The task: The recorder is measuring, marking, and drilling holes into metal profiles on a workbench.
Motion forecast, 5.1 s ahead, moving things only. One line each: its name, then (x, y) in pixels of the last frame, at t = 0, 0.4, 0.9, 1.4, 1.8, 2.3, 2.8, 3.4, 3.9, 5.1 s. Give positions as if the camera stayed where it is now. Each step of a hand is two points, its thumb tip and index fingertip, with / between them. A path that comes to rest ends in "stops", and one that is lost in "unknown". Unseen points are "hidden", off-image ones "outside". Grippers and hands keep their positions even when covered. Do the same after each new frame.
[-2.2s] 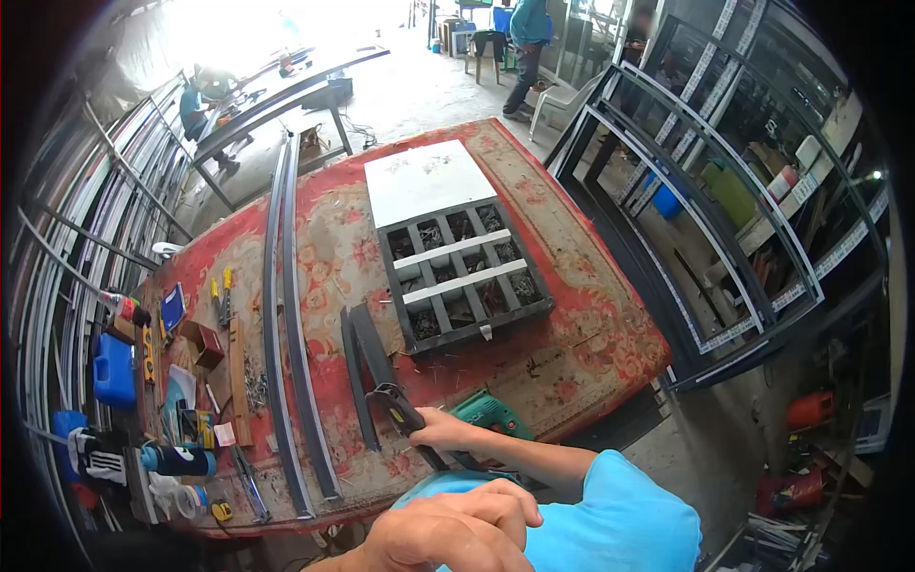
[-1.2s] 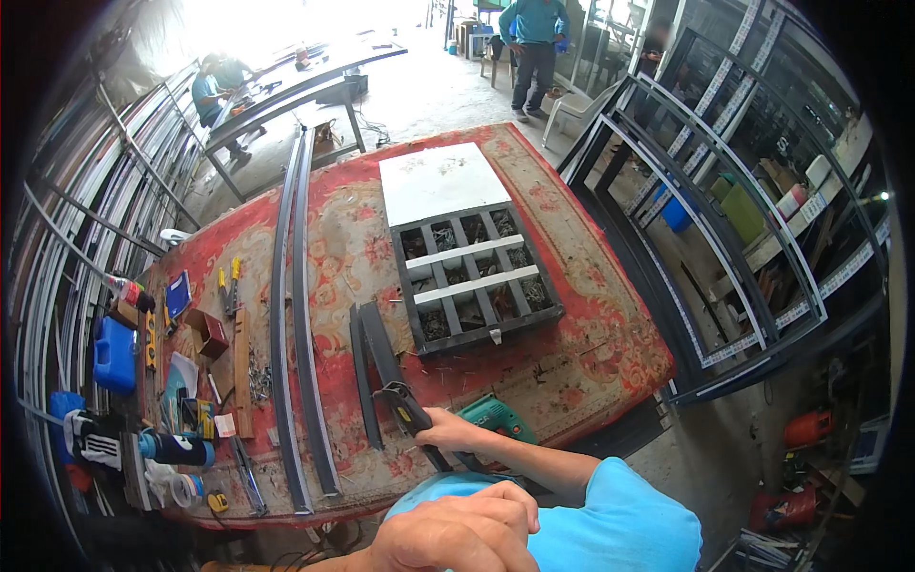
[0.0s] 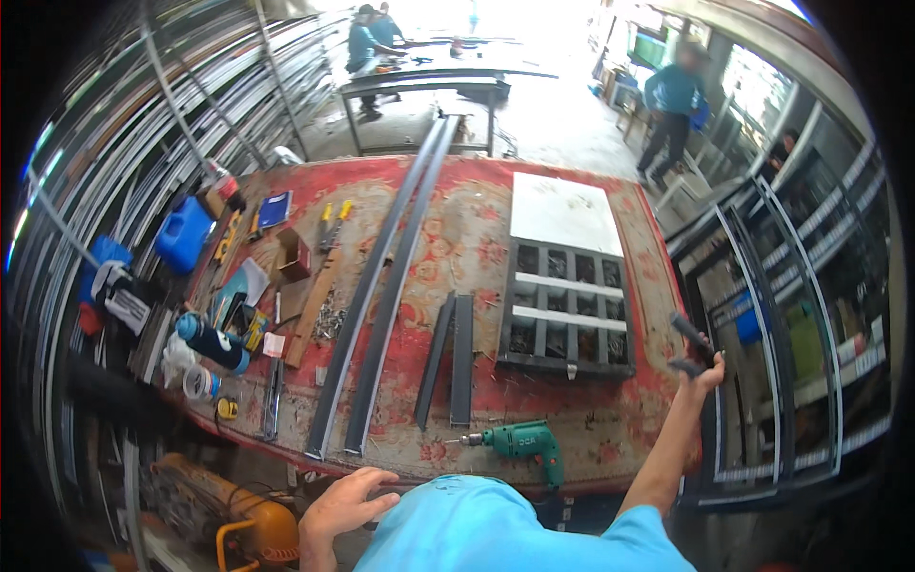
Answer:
black hand riveter: (695, 347) (463, 384) (392, 425) (384, 429) (353, 453) (352, 454) (331, 448) (329, 447) (330, 449) (321, 457)
long dark grey metal profile: (373, 267) (373, 267) (373, 267) (373, 267) (378, 289) (380, 289) (363, 294) (351, 301) (354, 297) (357, 260)
left hand: (398, 498)/(393, 478) (451, 448)/(420, 415) (438, 464)/(396, 423) (368, 474)/(365, 469) (335, 460)/(327, 455) (339, 452)/(330, 445) (294, 449)/(309, 441) (278, 454)/(304, 443) (301, 459)/(317, 445) (290, 443)/(307, 440)
right hand: (720, 353)/(709, 340) (459, 382)/(456, 387) (375, 429)/(378, 421) (379, 443)/(393, 436) (333, 452)/(359, 447) (329, 447)/(357, 444) (310, 440)/(337, 440) (309, 439)/(336, 440) (317, 465)/(342, 457) (345, 484)/(352, 472)

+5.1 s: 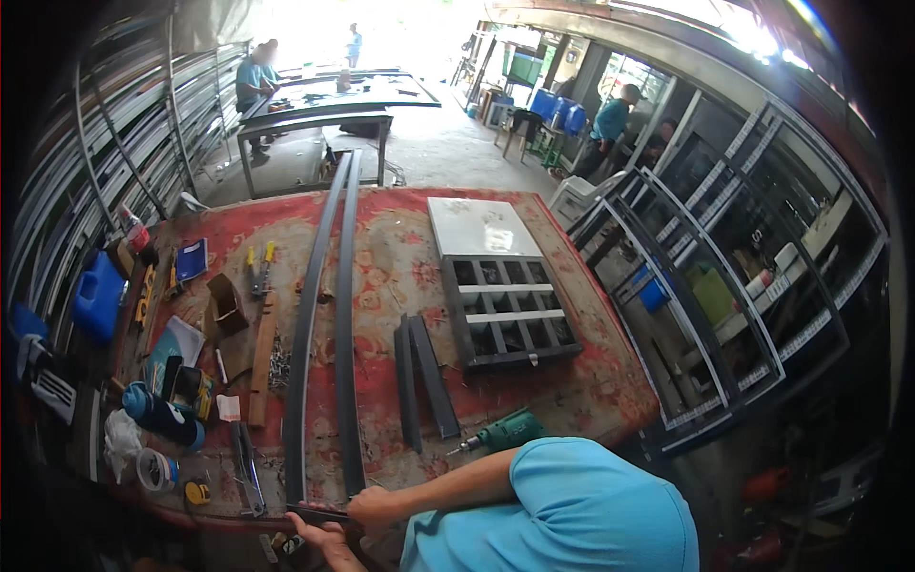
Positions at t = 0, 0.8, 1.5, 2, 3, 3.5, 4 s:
black hand riveter: (326, 515) (335, 517) (337, 516) (333, 518) (416, 457) (468, 432) (488, 393)
long dark grey metal profile: (307, 300) (315, 296) (323, 291) (317, 295) (337, 284) stops
left hand: (284, 511)/(301, 503) (280, 514)/(301, 505) (283, 511)/(304, 504) (275, 512)/(297, 504) (365, 467)/(366, 449) (427, 444)/(428, 439) (400, 508)/(385, 506)
right hand: (368, 533)/(368, 519) (379, 530)/(377, 525) (375, 532)/(373, 527) (366, 542)/(370, 541) (447, 486)/(441, 476) (505, 463)/(501, 459) (524, 421)/(524, 421)

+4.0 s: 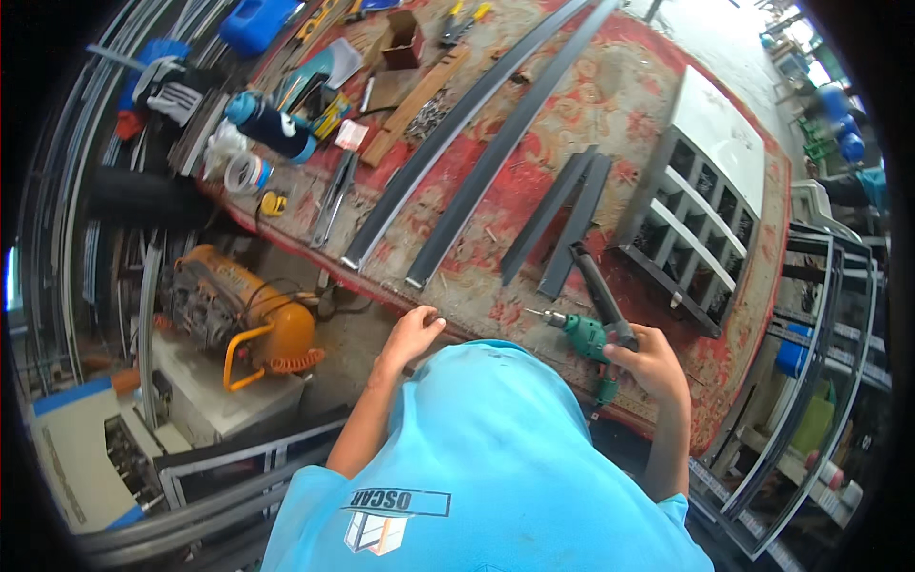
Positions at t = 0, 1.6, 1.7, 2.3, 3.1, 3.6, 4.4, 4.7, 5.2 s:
black hand riveter: (603, 300) (632, 336) (633, 335) (642, 327) (650, 332) stops
long dark grey metal profile: (457, 120) (443, 128) (441, 129) (439, 123) (519, 52) (526, 73) (526, 128) (719, 192) (707, 375)
long dark grey metal profile: (503, 142) (462, 139) (460, 139) (459, 135) (538, 66) (540, 86) (548, 145) (709, 220) (656, 385)
left hand: (441, 321)/(431, 308) (376, 283)/(353, 270) (376, 283)/(353, 269) (359, 270)/(352, 255) (409, 251)/(383, 222) (374, 316)/(351, 294) (352, 471)/(329, 454) (314, 376)/(290, 368) (512, 410)/(607, 316)
right hand: (610, 349)/(611, 348) (647, 373)/(651, 371) (647, 374)/(651, 371) (654, 361)/(665, 349) (640, 357)/(654, 344) (589, 292)/(586, 280) (548, 147)/(480, 134) (767, 242)/(728, 146) (685, 556)/(756, 497)

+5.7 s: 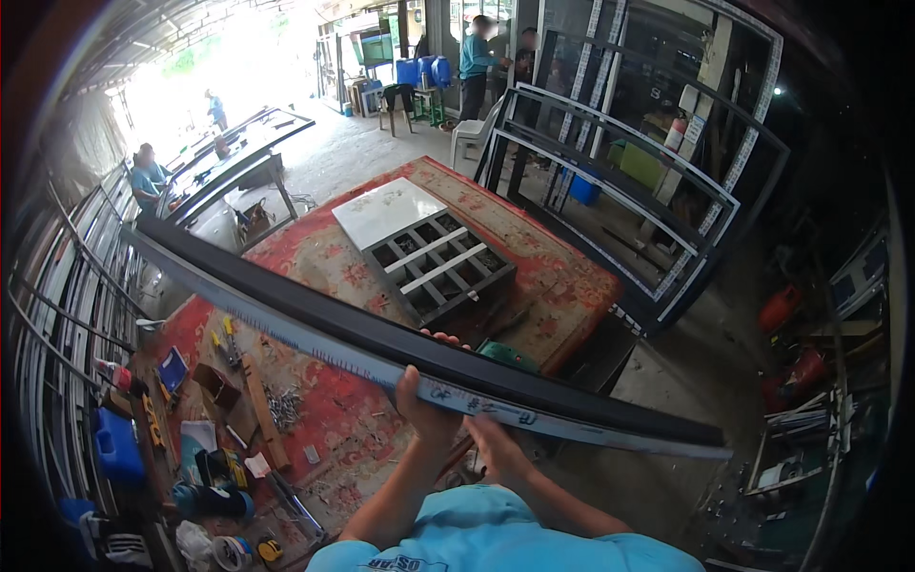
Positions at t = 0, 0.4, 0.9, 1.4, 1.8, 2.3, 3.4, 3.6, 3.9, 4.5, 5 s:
long dark grey metal profile: (429, 352) (414, 359) (392, 355) (376, 353) (386, 356) (366, 310) (336, 346) (341, 358) (338, 363) stops
long dark grey metal profile: (420, 379) (401, 384) (376, 374) (360, 371) (372, 372) (351, 323) (324, 357) (330, 369) (326, 374) stops
left hand: (408, 371)/(430, 331) (378, 376)/(413, 342) (330, 362)/(390, 327) (318, 353)/(366, 325) (372, 395)/(421, 386) (450, 412)/(460, 412) (361, 426)/(343, 427) (374, 453)/(353, 449) (389, 485)/(372, 472) (384, 477)/(367, 461) (391, 469)/(363, 471)
right hand: (475, 432)/(470, 395) (588, 456)/(581, 427) (588, 495)/(567, 495) (565, 488)/(545, 485) (514, 449)/(512, 450) (391, 337)/(388, 351) (345, 397)/(357, 360) (357, 409)/(362, 380) (391, 431)/(383, 403) (387, 414)/(377, 390) (394, 431)/(382, 410)

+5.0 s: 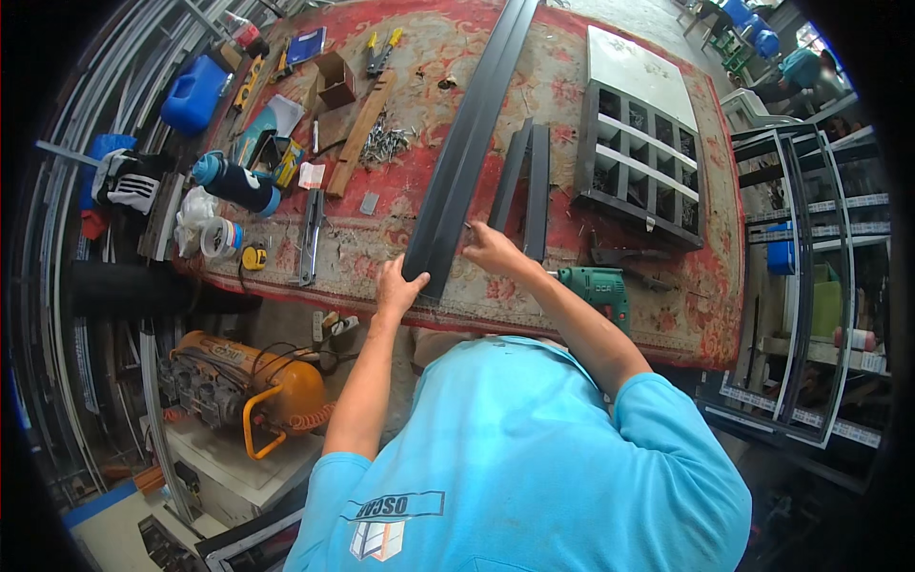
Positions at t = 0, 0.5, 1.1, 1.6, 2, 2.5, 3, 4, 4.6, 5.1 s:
long dark grey metal profile: (479, 140) (498, 116) (504, 99) (515, 103) stops
long dark grey metal profile: (459, 134) (475, 110) (481, 93) (481, 85) (483, 85) (476, 95) stops
left hand: (429, 276)/(404, 253) (439, 282)/(420, 265) (414, 276)/(406, 265) (422, 279)/(412, 268) (458, 290)/(450, 282) (459, 294)/(453, 269) (453, 296)/(455, 269) (449, 293)/(446, 271) stops
right hand: (468, 250)/(476, 221) (519, 303)/(510, 290) (533, 284)/(535, 260) (536, 291)/(535, 279) stops

